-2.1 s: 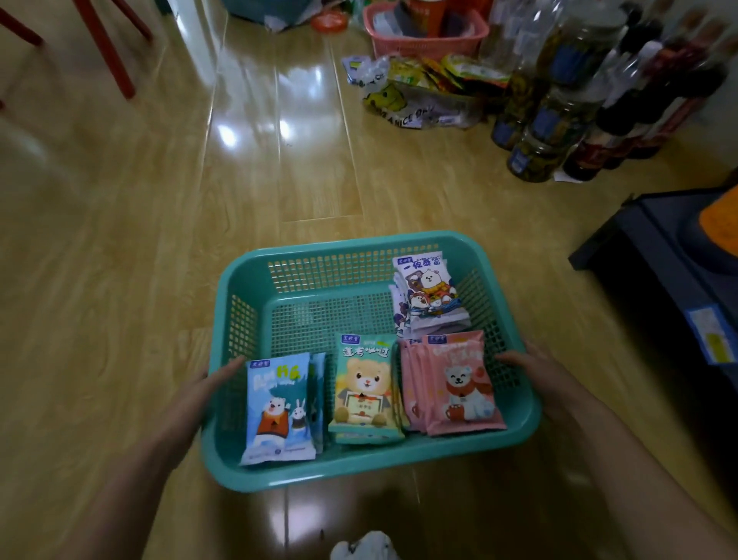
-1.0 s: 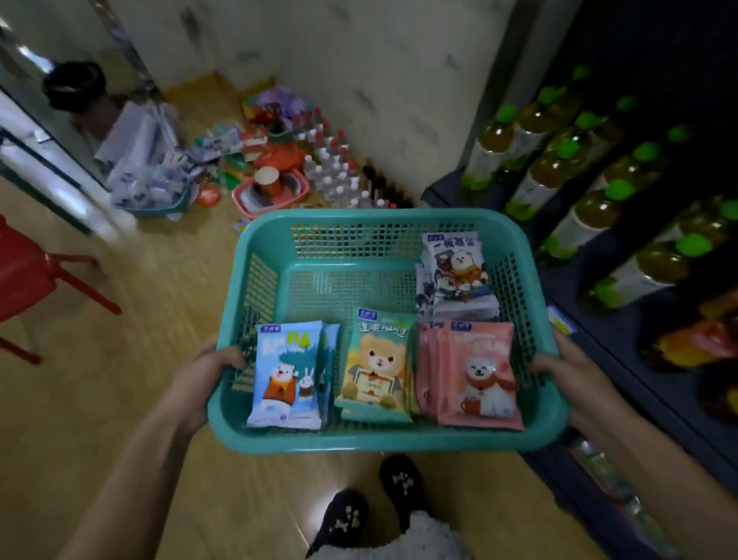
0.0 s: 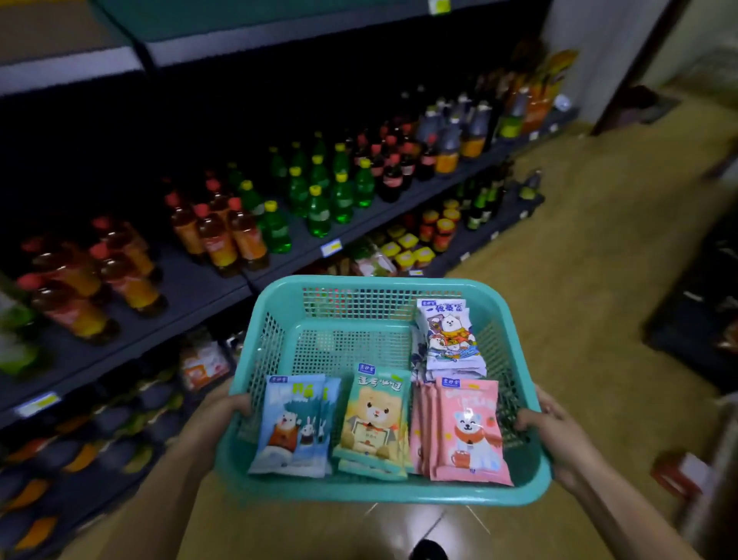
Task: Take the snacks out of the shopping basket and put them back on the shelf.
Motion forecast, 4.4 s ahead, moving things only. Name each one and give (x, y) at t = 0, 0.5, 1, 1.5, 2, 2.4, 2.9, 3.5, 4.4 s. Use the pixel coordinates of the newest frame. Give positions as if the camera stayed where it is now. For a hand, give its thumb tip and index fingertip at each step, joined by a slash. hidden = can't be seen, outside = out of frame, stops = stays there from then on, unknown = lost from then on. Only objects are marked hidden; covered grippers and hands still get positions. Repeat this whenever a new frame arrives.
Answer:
teal plastic basket: (384, 384) (540, 316) (555, 232) (528, 219) (476, 280) (452, 309) stops
stack of blue snack packets: (291, 425) (480, 310) (514, 229) (522, 234) (470, 296) (447, 326) (448, 326) (445, 332) (469, 295)
stack of green bear snack packets: (375, 420) (534, 330) (553, 243) (538, 231) (482, 290) (458, 318) (457, 326) stops
stack of pink snack packets: (468, 431) (615, 355) (615, 247) (574, 212) (506, 275) (477, 306) stops
stack of white-purple snack packets: (450, 337) (605, 285) (596, 202) (537, 188) (482, 257) (459, 287) stops
left hand: (253, 410)/(268, 390) (438, 302)/(457, 290) (476, 234)/(489, 222) (496, 250)/(496, 238) (452, 308)/(451, 300) (432, 338)/(429, 331) (428, 337)/(423, 330) (428, 339)/(421, 338) (448, 335)/(434, 340)
right hand: (516, 433)/(494, 386) (661, 365)/(639, 329) (647, 247)/(629, 228) (588, 206)/(568, 202) (514, 267)/(504, 264) (484, 297)/(477, 293) (454, 317)/(448, 312) (442, 334)/(437, 325) (464, 298)/(463, 297)

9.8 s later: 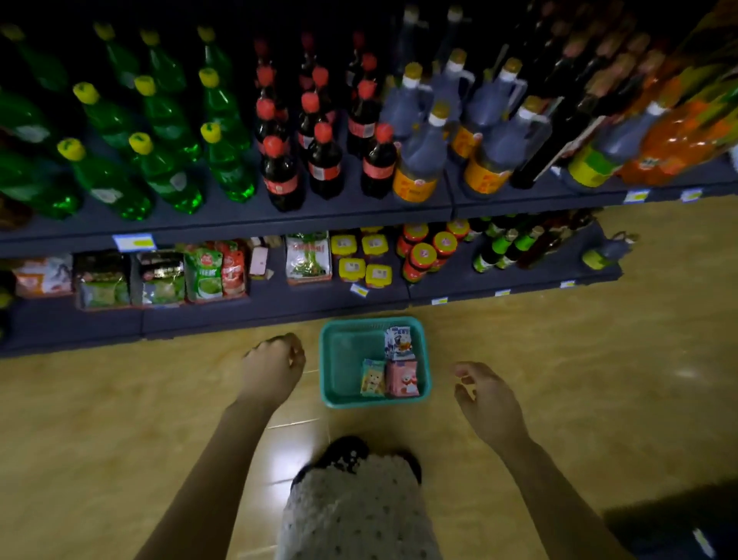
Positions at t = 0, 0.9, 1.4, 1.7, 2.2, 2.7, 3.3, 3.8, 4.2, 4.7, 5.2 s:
stack of green bear snack packets: (372, 378) (373, 377) (368, 379) (401, 363) (401, 365) (399, 331) (328, 158) hidden hidden outside outside
stack of green bear snack packets: hidden hidden hidden (372, 376) (366, 366) (331, 331) outside hidden hidden outside outside
left hand: (297, 351)/(299, 349) (345, 367)/(349, 367) (350, 373)/(351, 372) (380, 378)/(365, 372) (375, 366)/(359, 360) (343, 334)/(330, 322) outside unknown
right hand: (460, 391)/(449, 372) (369, 375)/(376, 372) (363, 375)/(375, 368) (399, 356)/(402, 351) (401, 361)/(399, 355) (397, 329)/(392, 321) (320, 151)/(283, 122) unknown

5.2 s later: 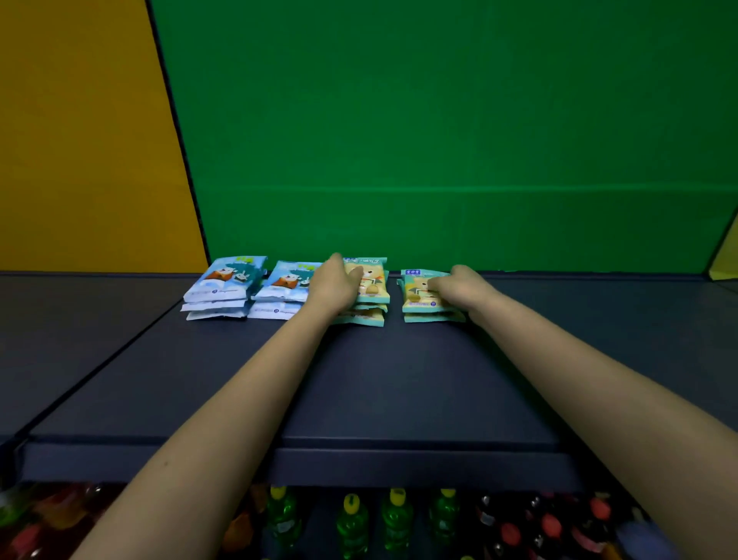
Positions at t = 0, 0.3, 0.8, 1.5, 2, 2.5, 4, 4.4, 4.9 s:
left hand: (357, 265)/(339, 271) (337, 283)/(339, 280) outside outside outside outside outside outside outside
right hand: (432, 282)/(440, 282) (484, 300)/(475, 286) outside outside outside outside outside outside outside

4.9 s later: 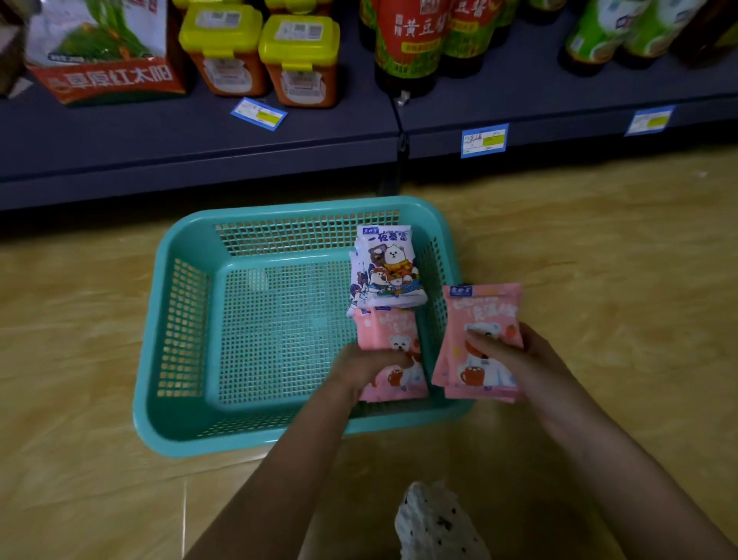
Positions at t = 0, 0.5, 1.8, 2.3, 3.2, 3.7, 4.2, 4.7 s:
stack of pink snack packets: (481, 342) (476, 309) hidden hidden hidden hidden hidden hidden
stack of pink snack packets: (391, 353) (338, 350) hidden hidden hidden hidden hidden hidden
left hand: (412, 368)/(397, 356) (353, 367)/(354, 340) unknown
right hand: (463, 338)/(466, 327) (451, 299)/(451, 286) unknown

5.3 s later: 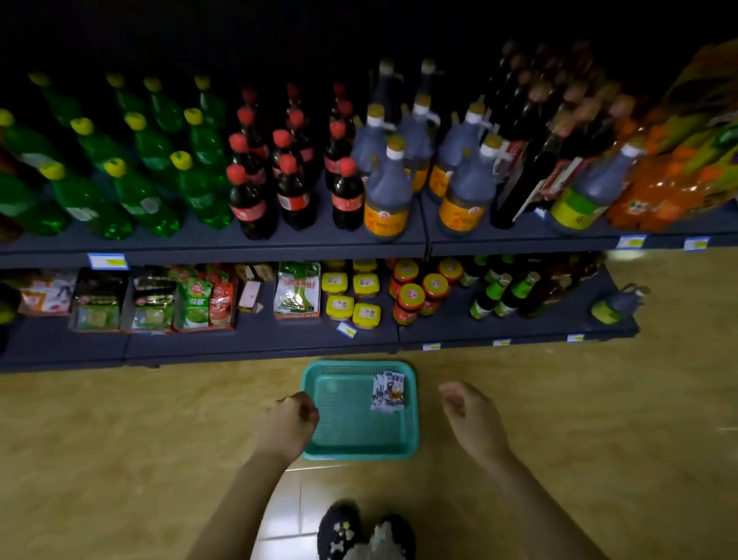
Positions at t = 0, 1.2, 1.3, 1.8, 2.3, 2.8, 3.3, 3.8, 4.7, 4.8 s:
stack of white-purple snack packets: (389, 391) (384, 391) (385, 391) (414, 393) (404, 387) (371, 247) hidden hidden outside outside
stack of white-purple snack packets: hidden hidden hidden (391, 394) (366, 380) (208, 274) hidden hidden outside outside
left hand: (313, 411)/(318, 411) (362, 396)/(361, 397) (364, 397)/(364, 398) (398, 399)/(382, 395) (372, 390)/(370, 376) (221, 307)/(233, 269) unknown
right hand: (445, 404)/(437, 393) (381, 392)/(392, 393) (382, 391)/(395, 391) (416, 388)/(422, 390) (406, 383)/(410, 380) (374, 237)/(375, 221) unknown

